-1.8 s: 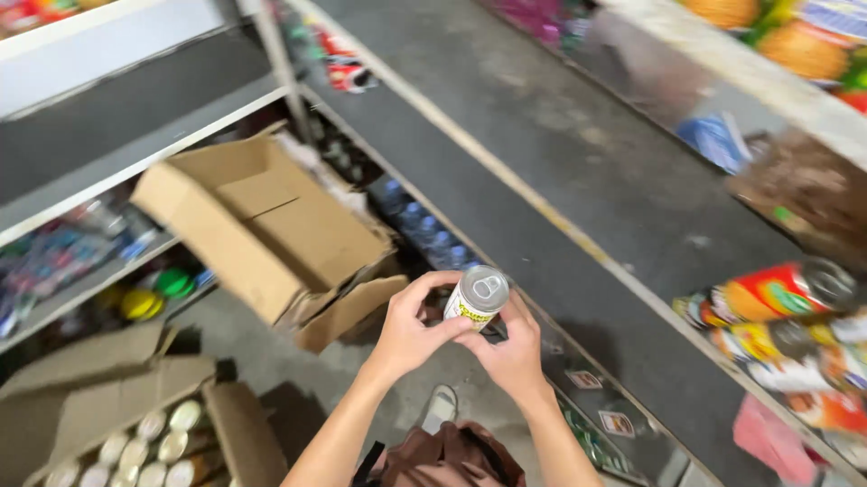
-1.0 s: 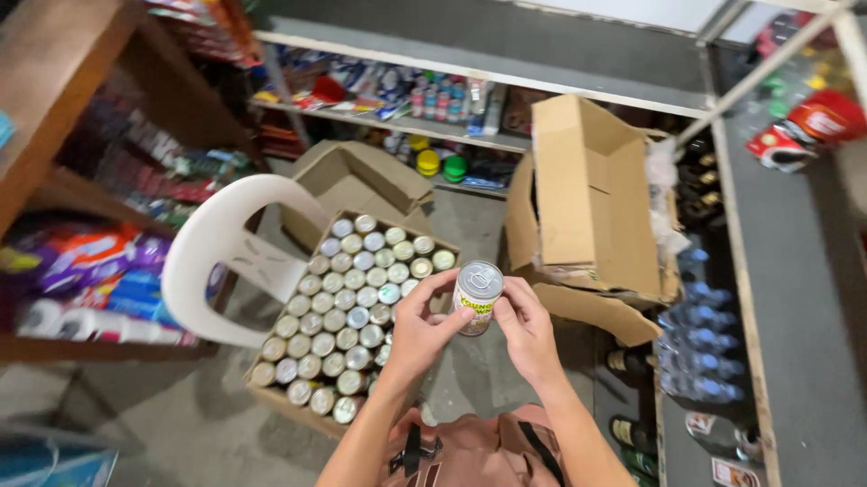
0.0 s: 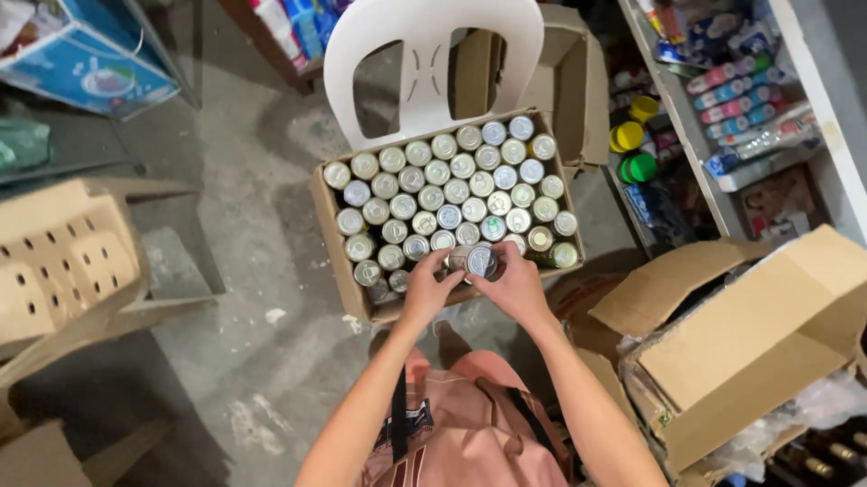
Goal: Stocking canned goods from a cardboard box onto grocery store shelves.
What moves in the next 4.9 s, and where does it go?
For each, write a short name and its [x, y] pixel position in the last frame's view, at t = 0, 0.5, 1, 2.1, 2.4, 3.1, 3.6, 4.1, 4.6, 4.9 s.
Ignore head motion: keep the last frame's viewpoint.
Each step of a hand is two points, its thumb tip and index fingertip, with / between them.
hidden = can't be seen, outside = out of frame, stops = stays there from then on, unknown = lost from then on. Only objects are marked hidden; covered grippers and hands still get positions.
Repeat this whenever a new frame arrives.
white and yellow labeled can: [475, 261] [454, 262] [444, 268] [438, 257] [436, 256] [434, 257] [443, 252] [443, 252] hidden hidden
left hand: [463, 275]/[453, 250] [455, 277]/[454, 265] [449, 288]/[447, 275] [453, 276]/[452, 262] [452, 277]/[450, 262] [451, 278]/[450, 264] [449, 282]/[446, 266] [485, 278]/[493, 254] [636, 434]/[658, 423] outside
right hand: [470, 277]/[495, 250] [454, 280]/[472, 252] [452, 290]/[465, 262] [453, 274]/[453, 246] [454, 274]/[452, 246] [454, 274]/[450, 247] [465, 288]/[462, 269] [511, 295]/[520, 274] outside/[658, 486] outside

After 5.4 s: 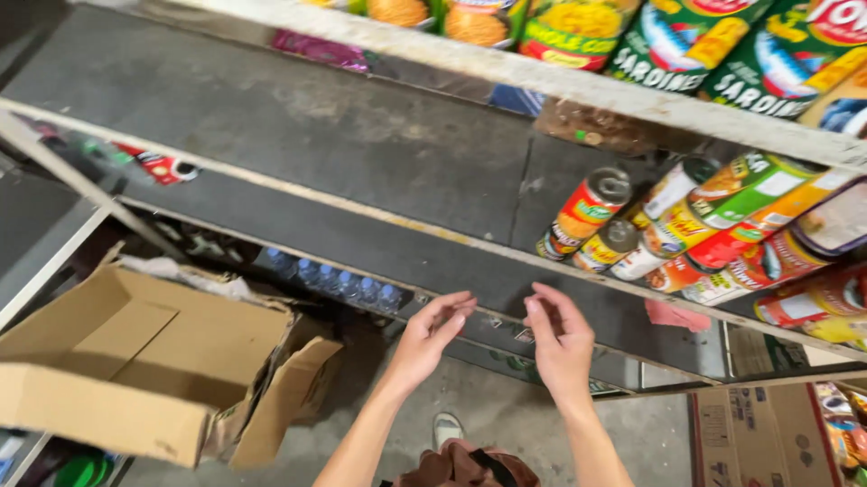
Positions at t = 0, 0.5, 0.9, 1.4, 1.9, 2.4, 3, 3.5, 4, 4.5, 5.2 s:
red and orange labeled can: [592, 204] [592, 204] [598, 196] [465, 218] [242, 401] outside outside outside outside outside outside
left hand: [459, 318]/[467, 296] [581, 226]/[576, 183] [591, 213]/[584, 170] [470, 238]/[443, 198] [274, 415]/[213, 392] outside outside outside outside outside outside
right hand: [532, 306]/[534, 288] [606, 234]/[637, 203] [602, 223]/[623, 198] [482, 245]/[492, 208] [272, 402]/[257, 371] outside outside outside outside outside outside

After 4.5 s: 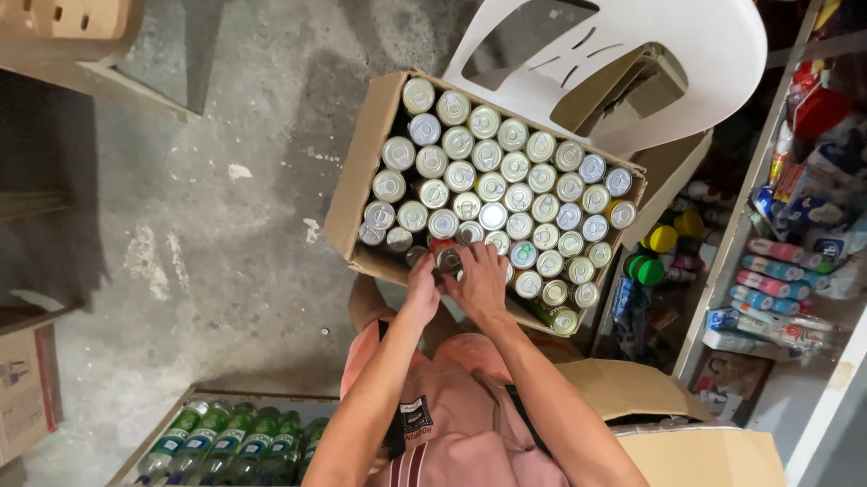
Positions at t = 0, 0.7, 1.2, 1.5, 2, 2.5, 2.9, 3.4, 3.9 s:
left hand: [432, 254]/[438, 246] [431, 248]/[439, 249] [429, 244]/[440, 245] [429, 246]/[438, 246] [399, 259]/[401, 251] [457, 269]/[473, 261] [563, 294]/[583, 289] [633, 462]/[634, 462] outside
right hand: [446, 278]/[456, 248] [447, 271]/[454, 244] [447, 269]/[452, 244] [448, 270]/[452, 238] [483, 295]/[481, 268] [517, 294]/[520, 277] [615, 358]/[615, 332] outside outside

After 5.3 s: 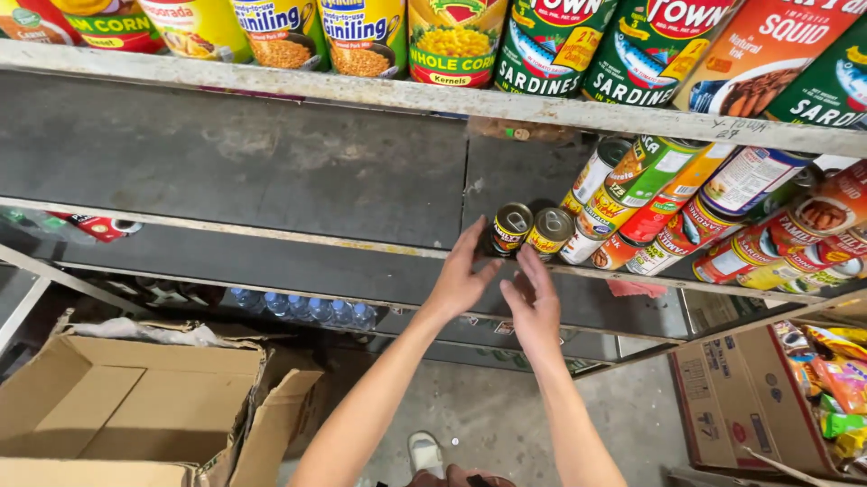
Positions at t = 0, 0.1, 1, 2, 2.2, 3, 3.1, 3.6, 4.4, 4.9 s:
black can with yellow trim: [509, 229] [509, 227] [428, 254] outside outside outside outside outside outside outside
left hand: [497, 261]/[482, 215] [497, 258]/[484, 213] [426, 281]/[410, 250] outside outside outside outside outside outside outside
right hand: [504, 284]/[526, 247] [503, 282]/[527, 244] [442, 278]/[456, 243] outside outside outside outside outside outside outside

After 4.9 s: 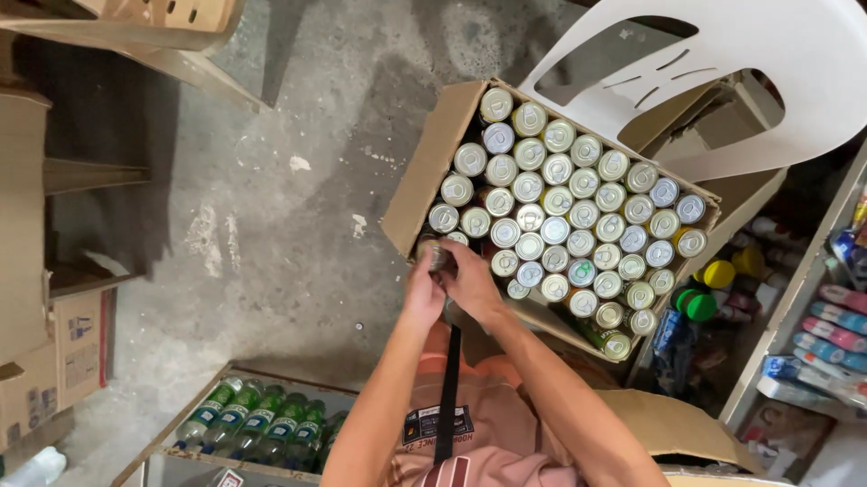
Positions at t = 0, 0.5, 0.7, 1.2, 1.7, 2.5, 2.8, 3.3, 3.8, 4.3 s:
black can with yellow trim: [435, 257] [430, 245] [428, 241] [428, 234] [432, 234] [479, 271] [479, 271] [479, 271] hidden hidden
left hand: [426, 251]/[435, 248] [428, 247]/[431, 240] [427, 245]/[432, 238] [429, 235]/[427, 230] [428, 232]/[425, 229] [515, 303]/[517, 287] [612, 332]/[621, 314] [770, 442]/[777, 428] outside outside
right hand: [442, 274]/[442, 242] [447, 239]/[438, 208] [441, 224]/[434, 200] [452, 218]/[446, 192] [457, 232]/[441, 193] [581, 332]/[582, 314] [677, 388]/[668, 363] outside outside outside

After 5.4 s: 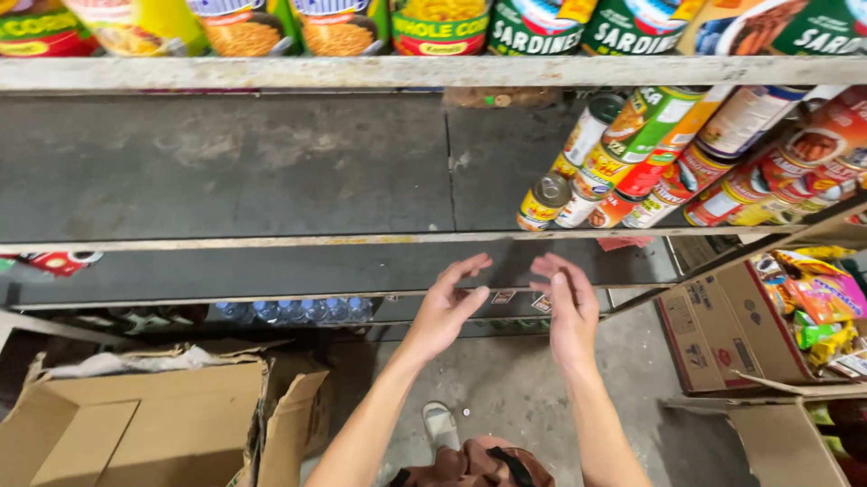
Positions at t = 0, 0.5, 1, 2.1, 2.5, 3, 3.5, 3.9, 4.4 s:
yellow labeled can: [543, 202] [543, 202] [544, 201] [475, 262] [507, 342] outside outside outside outside
left hand: [485, 293]/[485, 257] [534, 232]/[521, 188] [553, 221]/[536, 181] [466, 286]/[471, 244] [487, 362]/[515, 323] outside outside outside outside
right hand: [558, 274]/[548, 256] [578, 235]/[576, 215] [563, 233]/[567, 212] [489, 292]/[500, 265] [505, 367]/[529, 343] outside outside outside outside

